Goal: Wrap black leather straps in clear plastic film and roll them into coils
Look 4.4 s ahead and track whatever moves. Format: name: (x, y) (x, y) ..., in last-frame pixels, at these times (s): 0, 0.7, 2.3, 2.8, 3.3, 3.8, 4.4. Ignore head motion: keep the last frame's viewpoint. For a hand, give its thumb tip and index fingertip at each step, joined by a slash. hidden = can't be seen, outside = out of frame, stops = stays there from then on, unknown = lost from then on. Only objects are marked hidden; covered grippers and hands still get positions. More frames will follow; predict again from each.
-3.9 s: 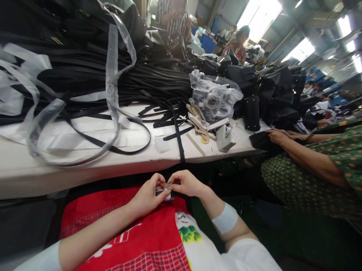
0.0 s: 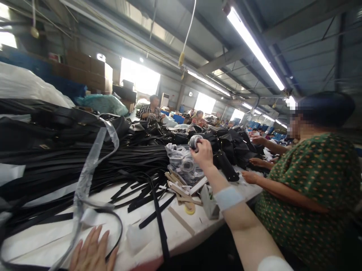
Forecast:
black strap in clear film: (81, 197) (79, 215) outside outside outside outside outside
left hand: (117, 248)/(113, 231) (88, 228)/(85, 219) outside outside outside (137, 263)/(146, 247) outside
right hand: (192, 149)/(194, 148) (168, 260)/(168, 265) unknown

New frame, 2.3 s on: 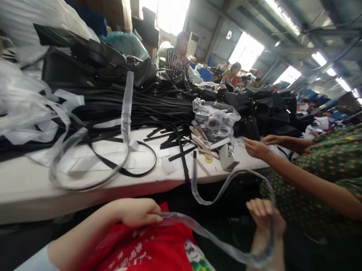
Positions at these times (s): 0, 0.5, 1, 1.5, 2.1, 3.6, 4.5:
black strap in clear film: (249, 257) (177, 228) (175, 209) (173, 203) (183, 201) (176, 200) (161, 187)
left hand: (163, 222)/(149, 232) (183, 221)/(171, 237) (159, 213)/(148, 229) (170, 177)/(175, 171) (183, 195)/(184, 210) (177, 179)/(179, 205) (165, 169)/(159, 191)

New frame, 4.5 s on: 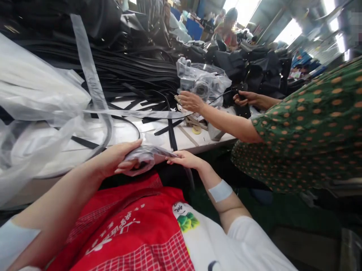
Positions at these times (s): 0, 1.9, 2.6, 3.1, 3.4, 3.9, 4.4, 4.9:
black strap in clear film: (141, 160) (154, 159) (153, 186) (149, 191) stops
left hand: (143, 141)/(140, 163) (147, 145)/(158, 156) (155, 169)/(158, 172) (152, 175)/(157, 175) (154, 173)/(159, 175) (155, 175)/(149, 186) stops

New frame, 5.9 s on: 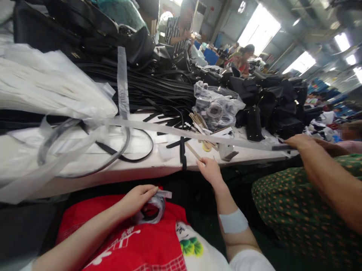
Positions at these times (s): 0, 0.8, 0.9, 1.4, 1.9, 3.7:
black strap in clear film: (152, 209) (150, 209) (154, 211) (155, 209) (158, 211) (171, 188)
left hand: (161, 188)/(157, 199) (161, 190)/(161, 198) (165, 193)/(160, 204) (164, 191)/(157, 203) (167, 195)/(159, 197) (174, 183)/(174, 180)
right hand: (199, 162)/(200, 165) (160, 202)/(165, 201) (163, 193)/(167, 193) (161, 187)/(161, 194) (165, 193)/(163, 195) (229, 161)/(227, 166)

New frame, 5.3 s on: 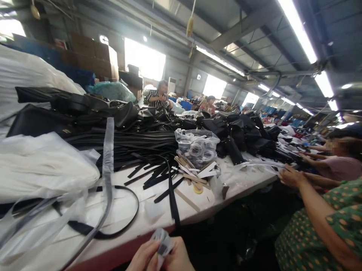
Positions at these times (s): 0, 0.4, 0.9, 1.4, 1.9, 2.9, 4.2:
black strap in clear film: (162, 244) (187, 189) hidden hidden hidden hidden hidden
long translucent plastic film sleeve: hidden hidden hidden hidden hidden (65, 190) (81, 203)
right hand: (150, 258)/(151, 262) (180, 198)/(183, 194) (191, 139)/(194, 138) (151, 222)/(149, 218) (155, 241)/(152, 240) (84, 195)/(80, 192) (78, 212)/(92, 208)

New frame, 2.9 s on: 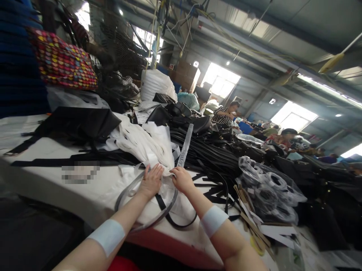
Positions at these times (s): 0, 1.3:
long translucent plastic film sleeve: (164, 167) (170, 182)
right hand: (172, 177)/(170, 173) (171, 190)/(176, 192)

